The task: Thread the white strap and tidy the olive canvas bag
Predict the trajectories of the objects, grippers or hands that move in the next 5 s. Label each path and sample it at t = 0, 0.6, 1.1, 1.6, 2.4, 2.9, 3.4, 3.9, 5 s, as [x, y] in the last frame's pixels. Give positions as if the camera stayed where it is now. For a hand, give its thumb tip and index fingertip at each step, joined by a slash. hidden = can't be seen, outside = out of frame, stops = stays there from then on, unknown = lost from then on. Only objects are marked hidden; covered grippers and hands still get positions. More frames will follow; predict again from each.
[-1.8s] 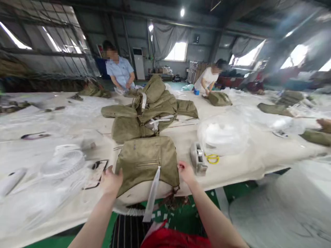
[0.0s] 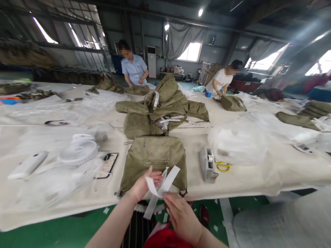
long white wrapping strip: [167, 182] [132, 237] [135, 238] [130, 243] outside outside outside [134, 244] [141, 241]
left hand: [153, 170]/[161, 174] [150, 201]/[148, 206] [158, 207]/[154, 212] [151, 222]/[149, 226] [146, 235]/[145, 237] [147, 234]/[146, 236] [149, 233]/[146, 236] [155, 221]/[151, 225] [165, 211]/[161, 215]
right hand: [172, 211]/[162, 198] [179, 196]/[182, 199] [178, 195]/[182, 200] [170, 206]/[170, 203] [166, 198]/[165, 202] [167, 198]/[166, 202] [168, 197]/[166, 201] [157, 212]/[159, 217] [177, 205]/[172, 199]

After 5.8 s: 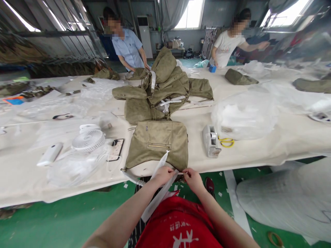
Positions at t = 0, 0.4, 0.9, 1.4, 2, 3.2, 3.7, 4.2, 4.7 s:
long white wrapping strip: [160, 195] [162, 190] [160, 194] [171, 193] [159, 196] [174, 175] [173, 175] [165, 193] [167, 194]
piece of clear tape: hidden hidden hidden hidden hidden [216, 146] [217, 155] [216, 154] [207, 168]
left hand: [176, 173]/[173, 177] [175, 170]/[174, 177] [175, 172]/[175, 175] [175, 173]/[174, 175] [174, 172]/[175, 178] [177, 176]/[173, 182] [176, 175]/[173, 182] [178, 178]/[175, 184] [179, 178]/[176, 184]
right hand: [185, 174]/[182, 173] [182, 177]/[179, 180] [178, 174]/[178, 180] [177, 174]/[179, 180] [178, 174]/[179, 182] [217, 145]/[216, 147] [218, 154]/[217, 159] [216, 154]/[217, 158] [204, 167]/[206, 172]

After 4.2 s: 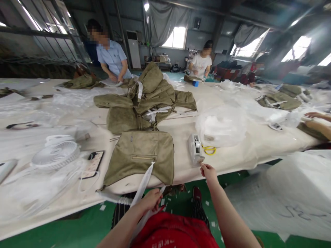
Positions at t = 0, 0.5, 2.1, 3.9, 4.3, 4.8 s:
long white wrapping strip: [150, 212] [152, 212] [148, 219] [147, 224] [147, 224] [149, 212]
piece of clear tape: [201, 163] [193, 178] hidden hidden hidden hidden
left hand: [164, 192]/[161, 199] [165, 192]/[162, 199] [162, 191]/[162, 199] [160, 200]/[158, 203] [161, 200]/[159, 203] [140, 183]/[140, 184]
right hand: [201, 163]/[201, 167] [190, 177]/[192, 182] [163, 194]/[163, 200] [161, 196]/[160, 201] [163, 198]/[161, 203] [162, 193]/[164, 204]

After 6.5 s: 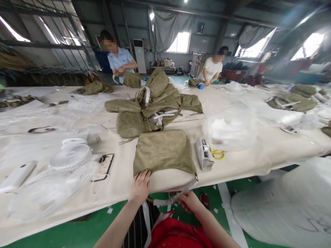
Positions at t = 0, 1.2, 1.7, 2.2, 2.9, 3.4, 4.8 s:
olive canvas bag: [163, 153] [157, 172] [163, 172] [165, 170] [165, 173] [158, 169] [156, 172]
small white paper piece: hidden hidden hidden hidden [41, 199] [149, 186] [172, 181]
left hand: [148, 182]/[151, 172] [134, 211]/[138, 206] [113, 218]/[118, 210] unknown
right hand: [180, 192]/[181, 202] [180, 175]/[180, 169] [176, 172]/[178, 173] [176, 174]/[177, 175] [176, 172]/[177, 175] [177, 173]/[176, 174] [177, 178]/[174, 174]

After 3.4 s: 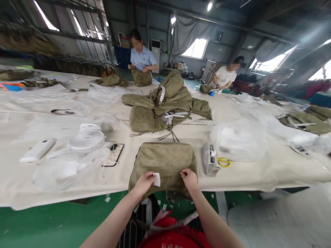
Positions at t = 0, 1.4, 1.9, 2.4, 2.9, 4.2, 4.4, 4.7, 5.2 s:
small white paper piece: [157, 179] [177, 179] [177, 175] [176, 174] stops
left hand: [155, 178]/[157, 179] [178, 178]/[179, 179] [175, 179]/[179, 179] [176, 175]/[179, 176] [173, 174]/[174, 176] [172, 173]/[172, 175] [172, 173]/[172, 175] [171, 178]/[174, 173] [171, 173]/[173, 177]
right hand: [182, 172]/[181, 173] [183, 177]/[180, 173] [180, 177]/[178, 177] [179, 181]/[176, 176] [182, 176]/[180, 178] [174, 174]/[174, 180] stops

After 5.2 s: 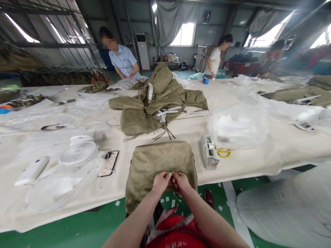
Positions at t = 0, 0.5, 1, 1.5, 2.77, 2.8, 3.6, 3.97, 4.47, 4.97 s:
piece of clear tape: hidden hidden [214, 158] [214, 164] [172, 177] [173, 177] hidden hidden hidden hidden
left hand: [169, 174]/[171, 177] [170, 176]/[172, 176] [170, 175]/[171, 176] [169, 175]/[171, 176] [169, 176]/[172, 175] [169, 176]/[172, 176] [169, 178]/[172, 176] [169, 177]/[169, 178] [169, 178]/[172, 175] [165, 180]/[168, 175]
right hand: [172, 171]/[174, 181] [200, 159]/[199, 159] [215, 158]/[215, 159] [215, 164]/[215, 168] [172, 177]/[172, 180] [172, 177]/[172, 180] [172, 177]/[175, 182] stops

